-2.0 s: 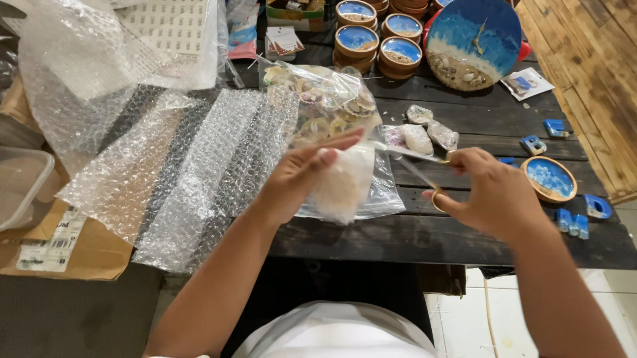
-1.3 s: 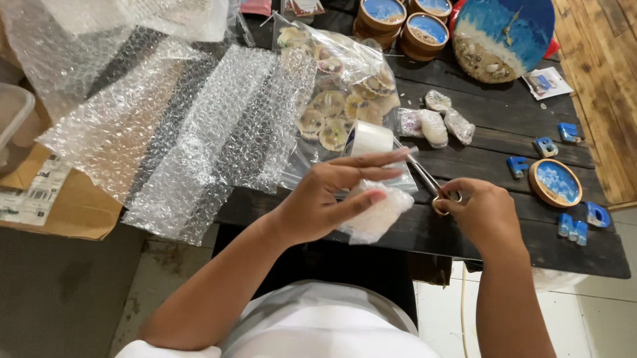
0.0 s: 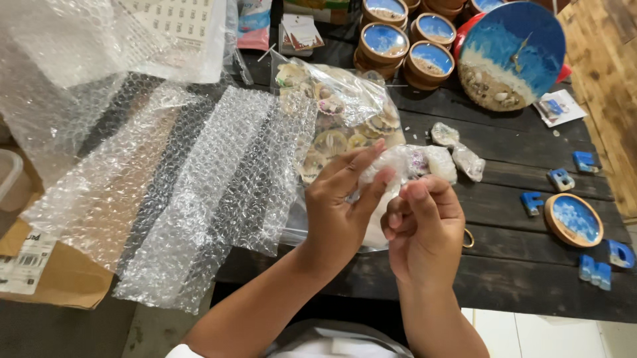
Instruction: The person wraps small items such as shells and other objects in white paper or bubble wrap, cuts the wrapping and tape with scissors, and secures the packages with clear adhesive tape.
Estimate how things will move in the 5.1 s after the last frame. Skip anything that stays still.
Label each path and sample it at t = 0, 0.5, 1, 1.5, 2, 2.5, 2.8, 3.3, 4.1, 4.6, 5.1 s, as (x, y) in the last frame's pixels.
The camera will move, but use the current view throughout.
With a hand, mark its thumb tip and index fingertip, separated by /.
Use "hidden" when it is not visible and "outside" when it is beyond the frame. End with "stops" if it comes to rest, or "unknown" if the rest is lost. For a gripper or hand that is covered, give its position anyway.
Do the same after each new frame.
small bubble-wrapped shell package: (391, 167) (392, 165) (387, 166) (391, 168) (399, 169) (380, 171) (383, 175) (386, 190) (406, 160) (409, 177) (407, 186)
left hand: (387, 173)/(382, 145) (389, 177)/(379, 143) (383, 176)/(375, 142) (387, 181)/(385, 140) (395, 192)/(392, 146) (371, 164)/(377, 135) (374, 161)/(394, 147) (391, 182)/(381, 109) (385, 141)/(397, 123) (411, 185)/(416, 169) (410, 184)/(417, 173)
right hand: (418, 185)/(417, 195) (405, 176)/(413, 185) (400, 177)/(408, 186) (407, 175)/(412, 185) (405, 169)/(416, 185) (404, 166)/(417, 175) (414, 210)/(400, 169) (403, 192)/(394, 168) (426, 172)/(427, 160) (426, 179)/(431, 170) (421, 191)/(426, 177)

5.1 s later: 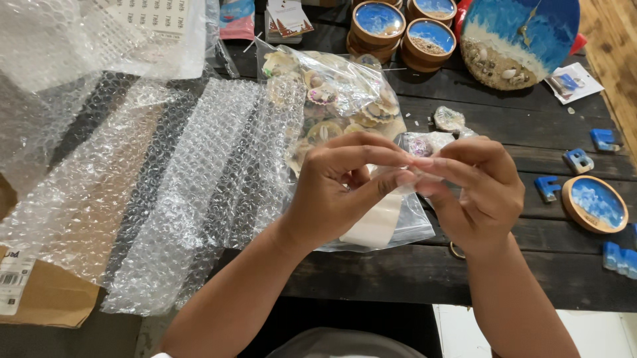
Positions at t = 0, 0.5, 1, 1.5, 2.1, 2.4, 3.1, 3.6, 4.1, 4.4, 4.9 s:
small bubble-wrapped shell package: (403, 177) (402, 185) (394, 199) (402, 182) (410, 181) (404, 161) (412, 169) (396, 163) (409, 161) (412, 163) (406, 164)
left hand: (406, 175)/(414, 161) (409, 178)/(412, 171) (399, 168)/(392, 153) (396, 184)/(393, 170) (393, 180)/(385, 169) (395, 167)/(383, 133) (424, 191)/(423, 136) (391, 182)/(416, 138) (393, 166)/(402, 148) (410, 177)/(414, 153) (396, 164)/(404, 156)
right hand: (420, 181)/(425, 165) (416, 189)/(425, 179) (413, 190)/(430, 173) (405, 201)/(424, 179) (407, 224)/(417, 172) (421, 171)/(436, 164) (427, 184)/(430, 163) (426, 170)/(447, 141) (424, 167)/(435, 148) (429, 166)/(437, 157) (433, 163)/(425, 152)

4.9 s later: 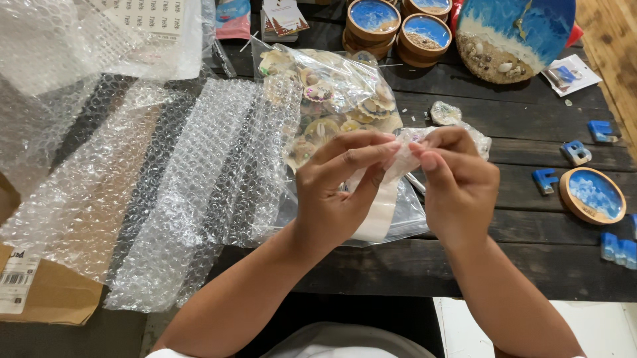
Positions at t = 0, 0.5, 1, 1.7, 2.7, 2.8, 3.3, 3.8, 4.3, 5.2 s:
roll of clear tape: (375, 211) (375, 211) (375, 211) (375, 211) (375, 211) (375, 211) (375, 211) (359, 208) (361, 216) (356, 215)
small bubble-wrapped shell package: (398, 159) (401, 154) (405, 149) (393, 144) (383, 138) (381, 138) (368, 138) (352, 137) (393, 294) (393, 281)
left hand: (387, 159)/(394, 150) (394, 167)/(400, 165) (392, 163)/(398, 148) (383, 154)/(383, 128) (387, 154)/(377, 123) (381, 153)/(371, 125) (370, 145)/(358, 121) (340, 146)/(346, 134) (395, 304)/(401, 288) (403, 287)/(398, 267)
right hand: (425, 157)/(417, 146) (404, 164)/(418, 148) (402, 163)/(407, 131) (400, 160)/(427, 110) (390, 141)/(409, 127) (389, 141)/(402, 128) (394, 173)/(401, 118) (370, 233)/(404, 146) (373, 220)/(360, 185) (382, 202)/(380, 204)

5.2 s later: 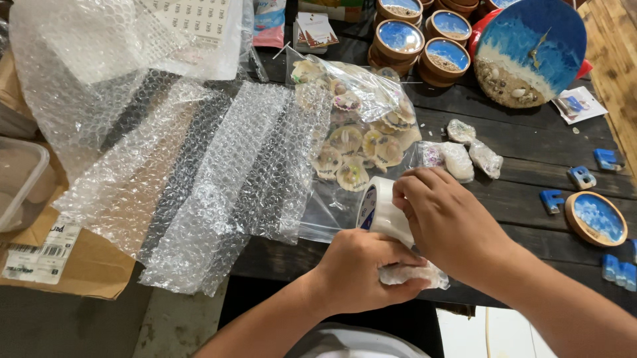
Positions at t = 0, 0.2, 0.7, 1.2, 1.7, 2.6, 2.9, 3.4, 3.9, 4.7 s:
gold-handled scissors: (467, 239) (467, 239) (467, 239) (467, 239) (467, 239) (467, 239) (467, 239) (467, 239) (453, 216) (502, 233)
roll of clear tape: (384, 211) (385, 211) (389, 208) (384, 205) (389, 213) (389, 213) (400, 212) (427, 223) (434, 227) (434, 227)
small bubble-wrapped shell package: (414, 275) (414, 276) (415, 264) (417, 258) (420, 260) (421, 262) (365, 235) (373, 226) (364, 217) (359, 211)
left hand: (424, 281)/(419, 264) (425, 282)/(423, 266) (424, 269)/(420, 252) (425, 266)/(410, 256) (422, 262)/(419, 245) (424, 265)/(423, 247) (389, 239)/(390, 221) (395, 217)/(410, 189) (387, 214)/(409, 196) (389, 203)/(412, 187)
right hand: (405, 204)/(403, 206) (413, 211)/(406, 212) (405, 199)/(405, 202) (410, 222)/(413, 224) (410, 198)/(397, 184) (415, 201)/(397, 201) (415, 196)/(402, 194) (416, 190)/(410, 173) (473, 254)/(486, 236) (537, 262)/(529, 269)

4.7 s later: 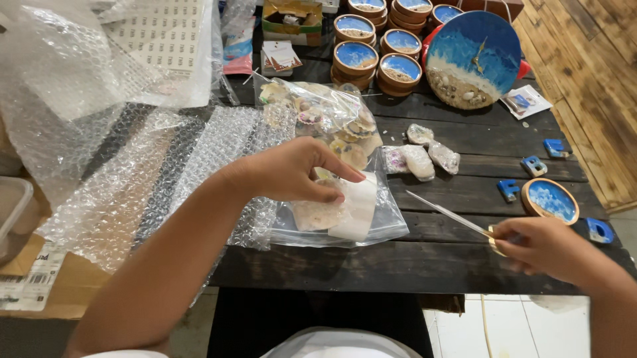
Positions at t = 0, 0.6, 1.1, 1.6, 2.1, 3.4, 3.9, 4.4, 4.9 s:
gold-handled scissors: (464, 222) (421, 197) (414, 191) (414, 187) (426, 203) (374, 214) stops
small bubble-wrapped shell package: (318, 209) (321, 207) (319, 206) (349, 216) (348, 220) (339, 251) (343, 250) (333, 238) (337, 228)
cut strip of clear tape: hidden hidden hidden hidden hidden (409, 201) (423, 182) (417, 192) (371, 239)
left hand: (344, 199)/(364, 184) (345, 198)/(366, 185) (345, 196)/(364, 184) (358, 198)/(366, 171) (350, 208)/(353, 171) (348, 262)/(330, 209) (347, 261)/(337, 254) (330, 241)/(327, 242) (329, 238)/(330, 237)
right hand: (498, 245)/(494, 253) (451, 238)/(460, 206) (448, 206)/(469, 203) (433, 221)/(445, 192) (439, 238)/(463, 223) (419, 214)/(416, 198) (368, 253)/(427, 179) (374, 250)/(431, 200) (382, 230)/(380, 230)

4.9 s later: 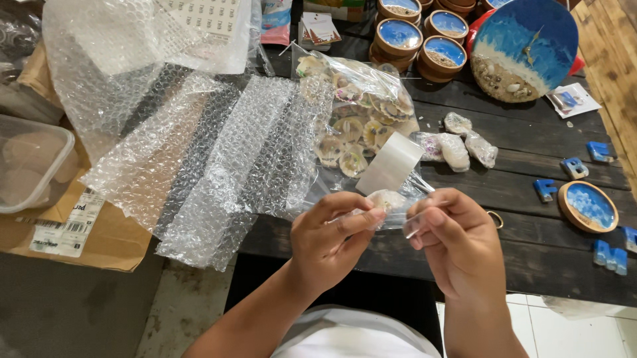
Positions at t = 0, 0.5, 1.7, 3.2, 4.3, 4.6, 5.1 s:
small bubble-wrapped shell package: (384, 206) (379, 205) (377, 205) (372, 221) (375, 218) (383, 227) (396, 237)
cut strip of clear tape: (418, 221) (404, 203) hidden hidden hidden hidden hidden
left hand: (374, 215)/(380, 214) (379, 221)/(382, 218) (372, 219)/(370, 222) (366, 214)/(362, 206) (383, 228)/(376, 200) (394, 243)/(394, 220) (395, 246)/(386, 201)
right hand: (432, 213)/(428, 212) (394, 210)/(402, 211) (400, 207)/(403, 207) (381, 213)/(385, 195) (394, 223)/(392, 205) (403, 236)/(398, 213) (414, 237)/(424, 215)

